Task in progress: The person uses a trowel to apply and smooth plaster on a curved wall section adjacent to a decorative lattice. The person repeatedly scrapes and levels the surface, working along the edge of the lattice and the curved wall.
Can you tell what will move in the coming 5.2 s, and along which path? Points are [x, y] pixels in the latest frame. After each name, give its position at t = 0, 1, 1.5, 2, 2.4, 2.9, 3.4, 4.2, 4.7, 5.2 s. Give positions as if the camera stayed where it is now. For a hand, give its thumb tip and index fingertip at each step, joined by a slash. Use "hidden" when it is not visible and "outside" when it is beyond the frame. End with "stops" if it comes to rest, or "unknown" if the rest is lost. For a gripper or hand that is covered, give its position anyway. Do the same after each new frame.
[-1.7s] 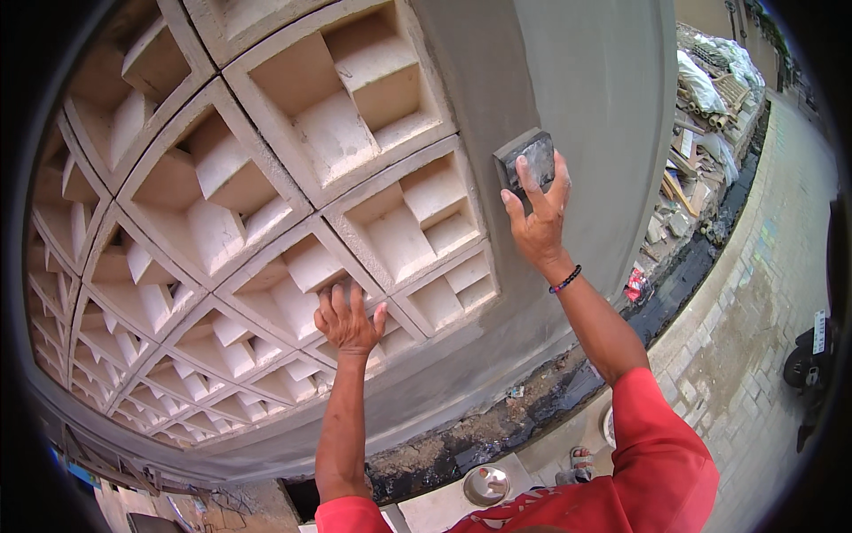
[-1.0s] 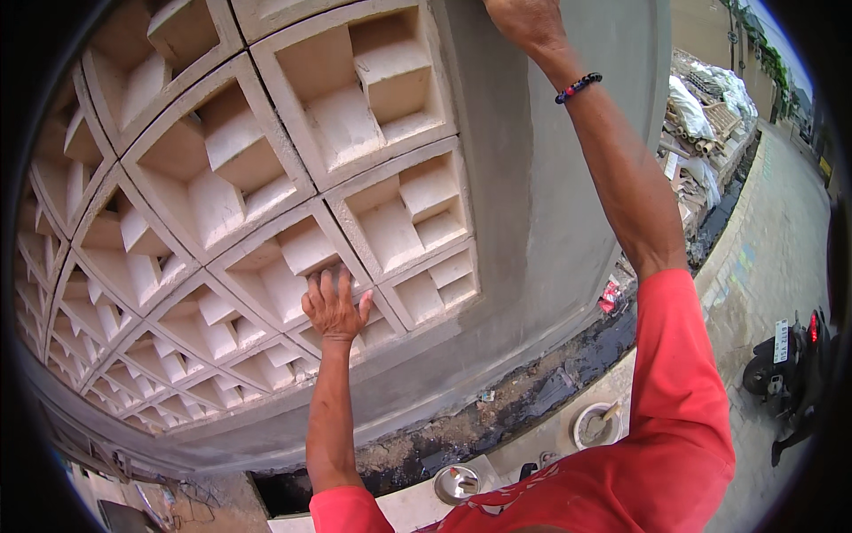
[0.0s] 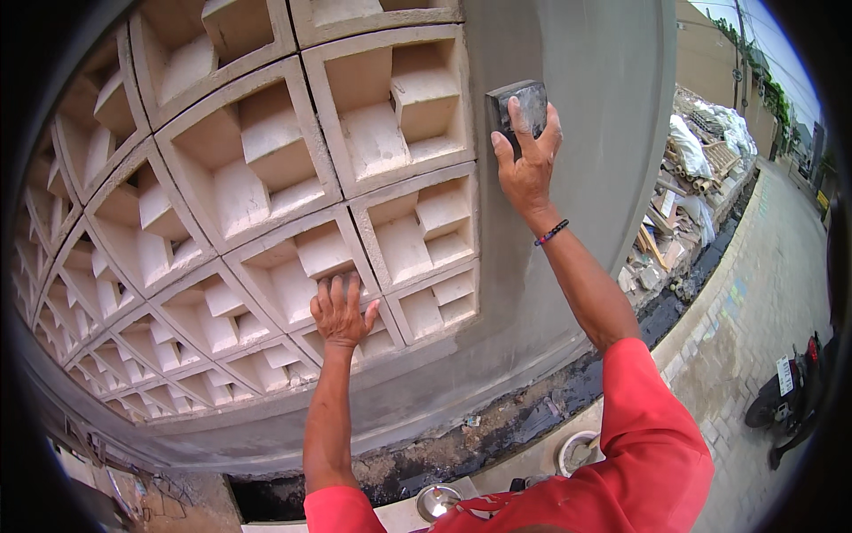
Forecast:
dark rectangular sponge float: [518, 112] outside outside outside outside hidden hidden hidden [514, 127] [520, 183]
right hand: [495, 138]/[509, 102] [510, 9]/outside outside outside outside outside outside unknown

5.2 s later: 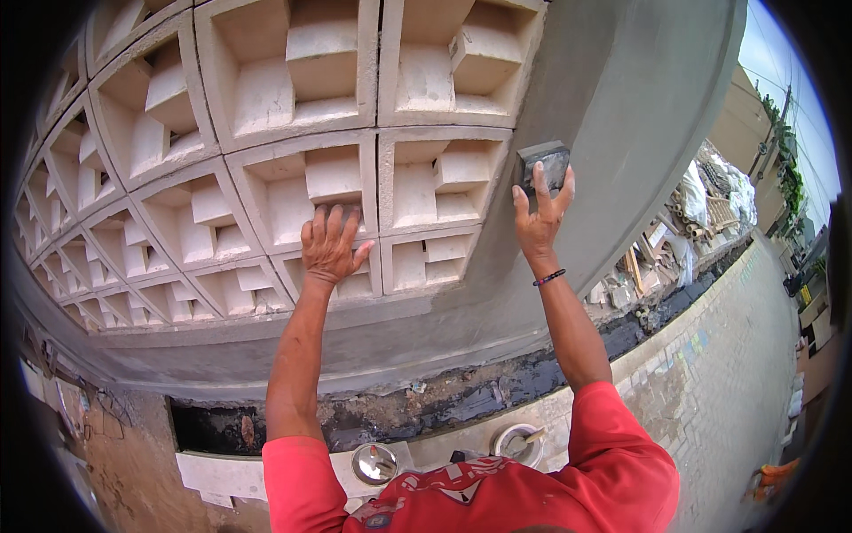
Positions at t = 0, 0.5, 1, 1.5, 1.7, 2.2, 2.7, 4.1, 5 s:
dark rectangular sponge float: [543, 167] [549, 331] [570, 370] [547, 408] [536, 429] [516, 474] [453, 381] [448, 276] [458, 256]
left hand: [370, 242]/[354, 211] [360, 253]/[340, 220] [558, 379]/[541, 338] [547, 430]/[535, 398] [532, 449]/[524, 427] [523, 495]/[513, 451] [454, 402]/[445, 367] [443, 294]/[460, 268] [451, 274]/[472, 243]
right hand: [516, 191]/[534, 164] [563, 352]/[556, 319] [590, 390]/[575, 367] [581, 403]/[559, 392] [560, 415]/[528, 398] [533, 450]/[484, 425] [537, 402]/[530, 384] [579, 213]/[588, 198] [584, 216]/[592, 200]

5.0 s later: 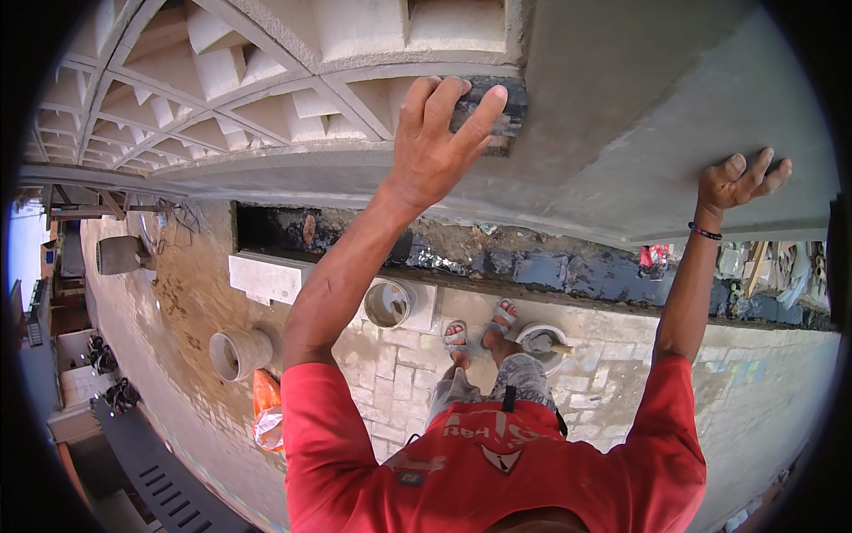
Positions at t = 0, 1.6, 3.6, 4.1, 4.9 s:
dark rectangular sponge float: [485, 111] [468, 62] [477, 138] [478, 114] [472, 39]
left hand: [478, 135]/[503, 98] [473, 105]/[478, 45] [478, 164]/[486, 129] [480, 139]/[484, 97] [475, 85]/[492, 6]

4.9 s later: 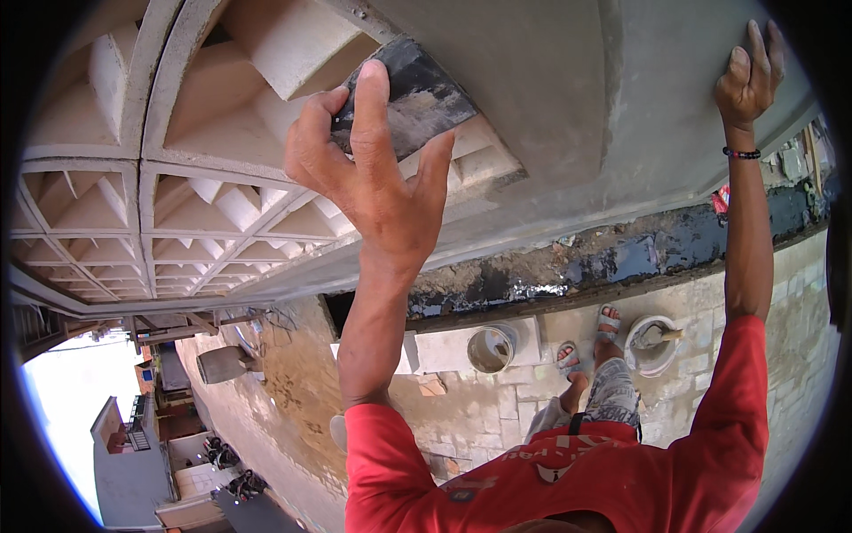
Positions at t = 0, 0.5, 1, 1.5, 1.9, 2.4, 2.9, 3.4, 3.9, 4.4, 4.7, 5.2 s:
dark rectangular sponge float: [403, 100] [378, 71] [358, 184] [582, 213] [562, 174] [575, 163] [599, 180] [607, 238] [578, 172] [581, 156] [534, 134] [516, 78]
left hand: [443, 134]/[384, 68] [420, 110]/[346, 30] [415, 202]/[297, 196] [613, 214]/[554, 226] [596, 169]/[535, 197] [610, 158]/[547, 187] [627, 181]/[569, 194] [591, 249]/[587, 222] [607, 157]/[559, 189] [618, 144]/[549, 178] [591, 126]/[505, 171] [585, 71]/[462, 126]

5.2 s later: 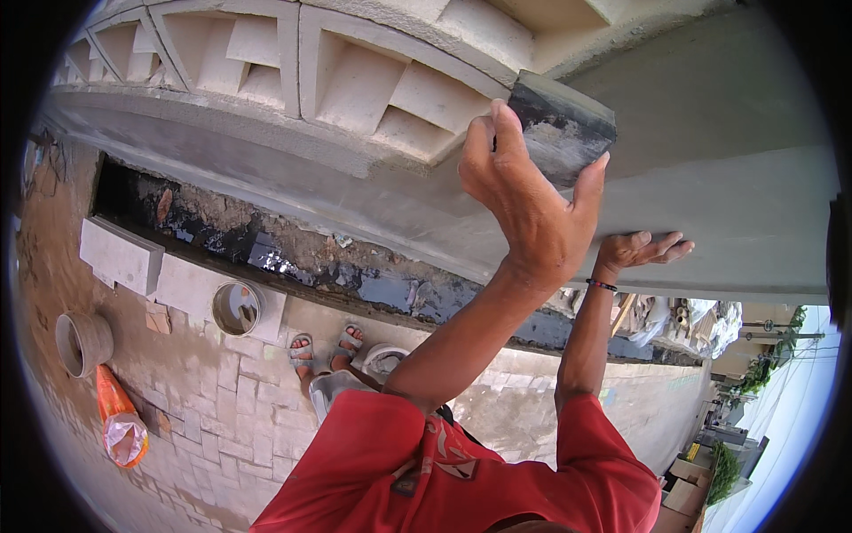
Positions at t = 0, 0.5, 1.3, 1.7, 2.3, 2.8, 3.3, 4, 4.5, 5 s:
dark rectangular sponge float: [559, 129] [578, 134] [639, 98] [632, 116] [704, 78] [747, 52] hidden hidden hidden hidden
left hand: [585, 167]/[499, 112] [591, 164]/[527, 99] [637, 153]/[597, 49] [633, 159]/[599, 54] [678, 130]/[698, 20] unknown
right hand: [647, 231]/[681, 230] [641, 231]/[675, 227] [638, 232]/[670, 228] [637, 232]/[668, 228] [634, 230]/[665, 223] [631, 228]/[661, 222] [626, 226]/[655, 219] stops

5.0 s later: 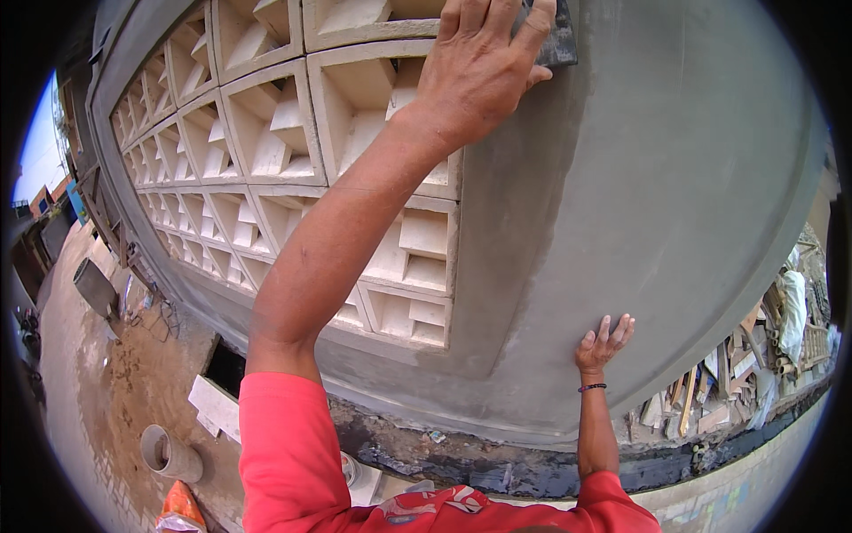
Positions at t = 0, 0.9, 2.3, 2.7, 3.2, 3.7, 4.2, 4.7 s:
dark rectangular sponge float: [549, 29] hidden outside outside [443, 29] outside [440, 34] outside
left hand: [537, 79]/[550, 8] outside [393, 12]/outside [423, 18]/outside [425, 62]/outside [419, 4]/outside [423, 68]/outside outside

